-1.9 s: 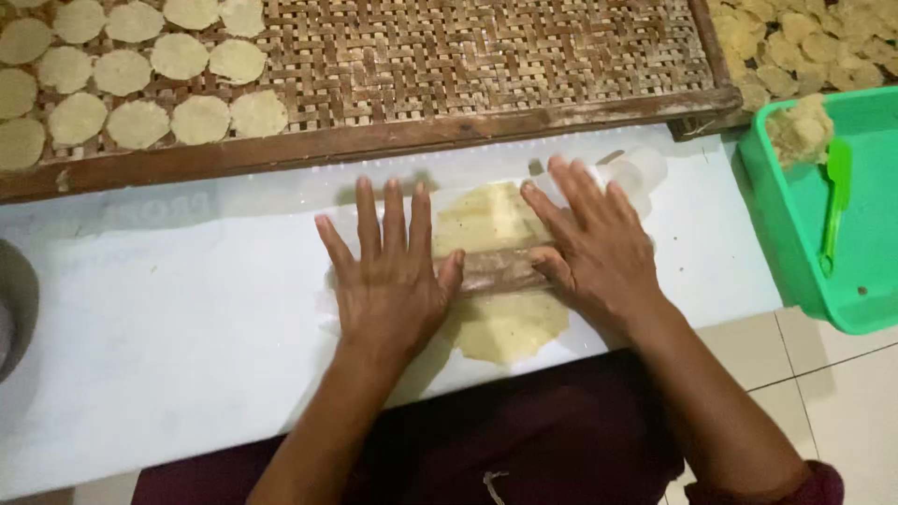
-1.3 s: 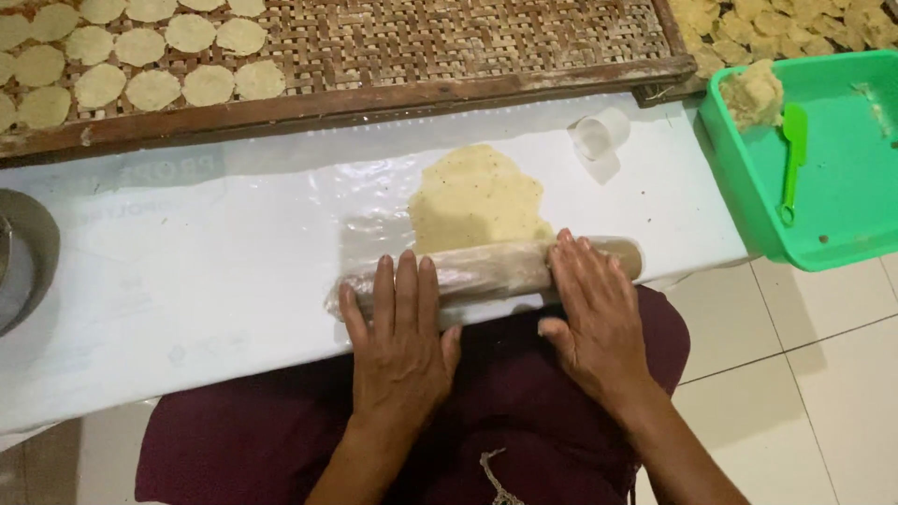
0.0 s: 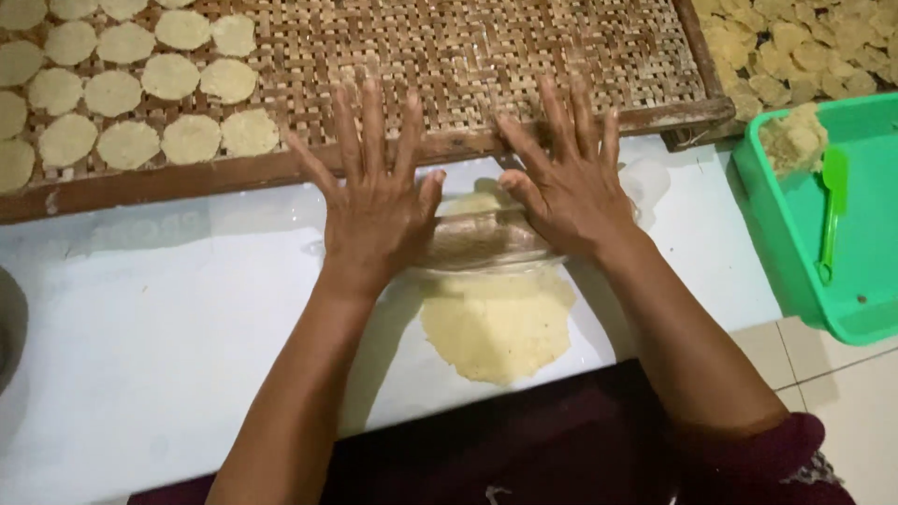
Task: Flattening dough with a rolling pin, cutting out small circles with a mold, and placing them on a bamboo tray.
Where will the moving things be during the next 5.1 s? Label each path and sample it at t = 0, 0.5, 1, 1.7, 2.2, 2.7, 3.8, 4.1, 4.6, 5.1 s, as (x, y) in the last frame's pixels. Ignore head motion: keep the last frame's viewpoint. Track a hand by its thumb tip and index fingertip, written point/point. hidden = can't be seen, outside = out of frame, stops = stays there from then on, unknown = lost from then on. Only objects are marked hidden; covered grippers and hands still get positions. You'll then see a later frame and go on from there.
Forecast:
plastic-wrapped wooden rolling pin: (480, 240) (489, 326) (499, 381) (491, 377) (477, 290) (493, 369) (647, 310) (737, 271) (735, 300) (735, 300)
small translucent round mold: (643, 182) (643, 182) (643, 182) (643, 182) (643, 182) (643, 182) (643, 182) (643, 182) (643, 182) (601, 220)
left hand: (442, 177)/(411, 100) (451, 345)/(414, 285) (455, 447)/(427, 383) (450, 373)/(410, 311) (428, 215)/(381, 147) (462, 362)/(431, 304) (419, 402)/(391, 316) (357, 348)/(289, 266) (351, 267)/(299, 159) (344, 249)/(278, 146)
right hand: (504, 177)/(503, 118) (530, 342)/(534, 263) (548, 459)/(556, 352) (537, 358)/(545, 280) (509, 209)/(513, 142) (531, 368)/(538, 293) (682, 377)/(721, 300) (731, 347)/(789, 294) (642, 184)/(655, 140) (598, 251)/(586, 184)

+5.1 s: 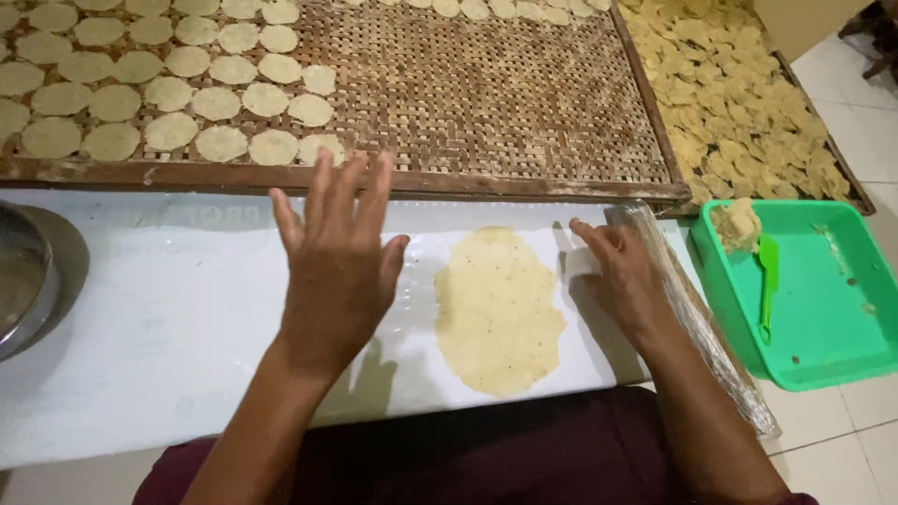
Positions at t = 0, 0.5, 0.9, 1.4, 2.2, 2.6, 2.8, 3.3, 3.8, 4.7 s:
small translucent round mold: (586, 254) (523, 268) (481, 273) (499, 271) (455, 258) (461, 263) (461, 262) (462, 264) (538, 247) (461, 253)
left hand: (405, 240)/(383, 155) (500, 280)/(477, 264) (464, 267)/(478, 251) (478, 286)/(415, 225) (299, 184)/(269, 159) (306, 192)/(279, 161) (310, 193)/(283, 159) (327, 192)/(297, 157) (325, 194)/(292, 158) (333, 195)/(302, 160)
right hand: (583, 283)/(574, 228) (533, 271)/(518, 219) (498, 303)/(490, 248) (508, 311)/(496, 249) (468, 281)/(444, 237) (480, 283)/(447, 242) (477, 282)/(447, 242) (478, 280)/(450, 240) (541, 270)/(529, 225) (475, 277)/(449, 232)

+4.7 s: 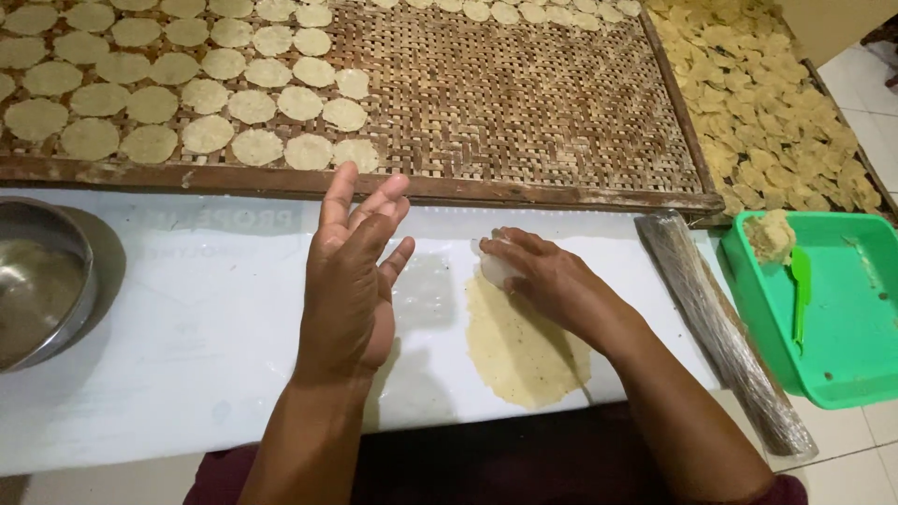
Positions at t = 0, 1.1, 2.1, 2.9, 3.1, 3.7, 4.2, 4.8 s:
small translucent round mold: (498, 265) (556, 261) (541, 261) (604, 226) (624, 236) (493, 299) (486, 299) (488, 304)
left hand: (387, 207)/(348, 169) (398, 213)/(361, 174) (409, 211)/(367, 172) (410, 211)/(367, 168) (406, 211)/(365, 169) (403, 213)/(368, 171) (402, 214)/(367, 173) (405, 222)/(374, 178)
right hand: (508, 289)/(483, 243) (562, 284)/(546, 239) (551, 280)/(529, 238) (599, 249)/(598, 200) (619, 258)/(619, 205) (507, 327)/(479, 279) (501, 327)/(469, 281) (500, 330)/(473, 283)

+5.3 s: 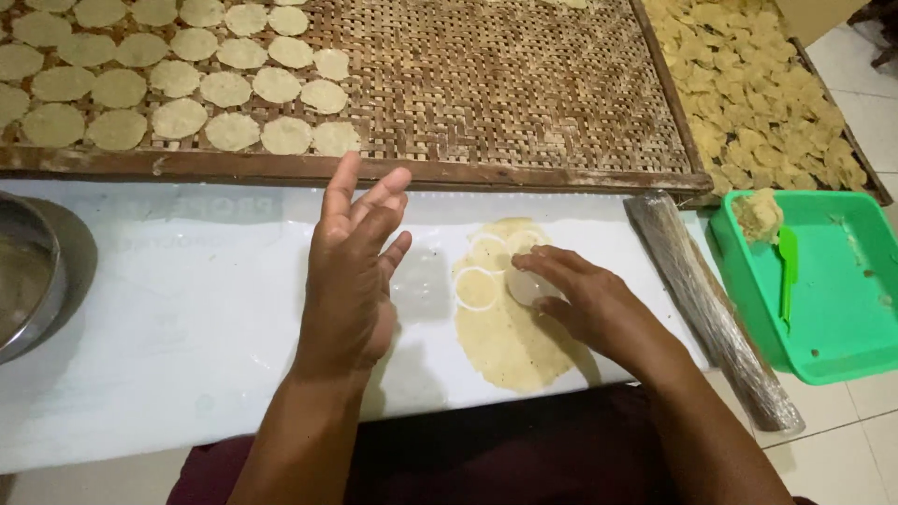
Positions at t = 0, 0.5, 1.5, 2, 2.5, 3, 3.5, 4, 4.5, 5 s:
small translucent round mold: (529, 282) (519, 280) (514, 280) (591, 263) (557, 273) (555, 271) (555, 281) (480, 332) (478, 325) (474, 324)
left hand: (389, 198)/(355, 157) (399, 200)/(361, 156) (398, 203)/(363, 157) (398, 203)/(363, 158) (399, 200)/(360, 158) (398, 198)/(361, 157) (399, 203)/(365, 157) (394, 206)/(366, 160) (400, 206)/(373, 158) (402, 208)/(375, 159)
right hand: (536, 308)/(517, 260) (527, 303)/(508, 256) (523, 302)/(502, 257) (592, 285)/(584, 241) (563, 296)/(544, 247) (565, 291)/(546, 247) (561, 304)/(544, 257) (498, 362)/(468, 309) (488, 351)/(461, 304) (488, 352)/(459, 301)

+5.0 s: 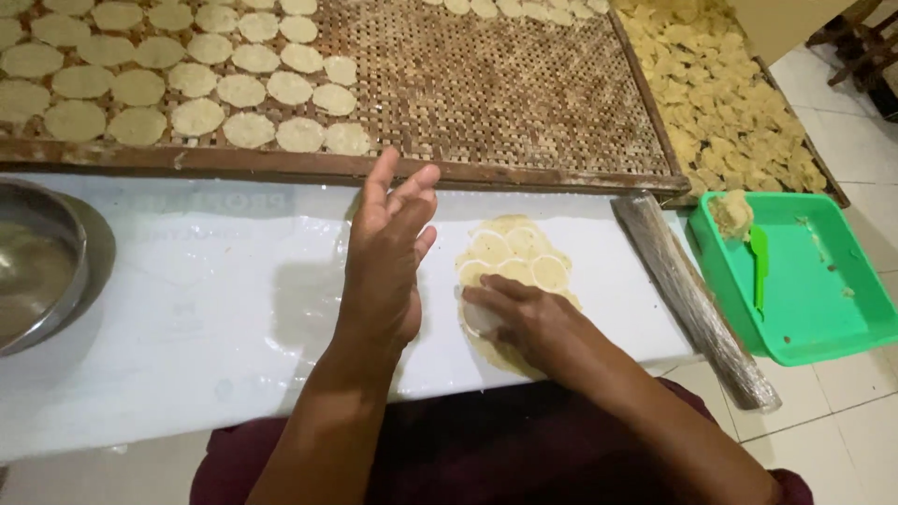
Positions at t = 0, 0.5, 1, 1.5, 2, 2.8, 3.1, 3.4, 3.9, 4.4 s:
small translucent round mold: (481, 313) (555, 308) (527, 314) (526, 316) (528, 318) (573, 304) (565, 302) (563, 300) (561, 307) (530, 349)
left hand: (422, 199)/(391, 159) (425, 196)/(396, 158) (425, 196)/(397, 160) (425, 196)/(396, 156) (430, 198)/(401, 158) (437, 200)/(405, 161) (442, 197)/(407, 159) (437, 197)/(402, 156) stops
right hand: (494, 339)/(467, 291) (562, 332)/(544, 283) (538, 340)/(516, 289) (535, 336)/(516, 291) (539, 337)/(516, 293) (577, 327)/(565, 279) (570, 328)/(554, 279) (570, 324)/(554, 275) (572, 329)/(553, 284) (545, 372)/(522, 323)

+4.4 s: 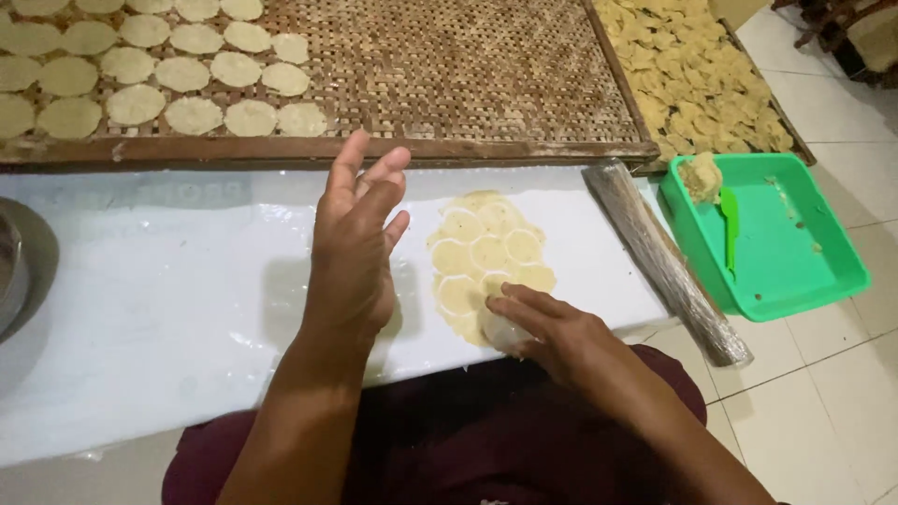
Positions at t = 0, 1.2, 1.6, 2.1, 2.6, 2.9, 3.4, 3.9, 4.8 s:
small translucent round mold: (504, 327) (485, 334) (561, 251) (589, 252) stops
small scrap of yellow dough: hidden hidden hidden hidden (459, 209) (465, 202) (524, 179) (524, 201) (534, 215)
left hand: (391, 176)/(363, 138) (395, 180)/(365, 140) (390, 176)/(363, 135) (383, 173)/(353, 135) (367, 176)/(345, 143) (373, 174)/(352, 139) (380, 176)/(360, 140) (390, 170)/(369, 139) (401, 178)/(386, 143)
right hand: (519, 349)/(494, 301) (503, 356)/(469, 309) (566, 267)/(558, 227) (623, 245)/(583, 202) (468, 212)/(447, 191) (468, 210)/(463, 200) (534, 176)/(539, 166) (525, 210)/(524, 193) (535, 218)/(534, 199)

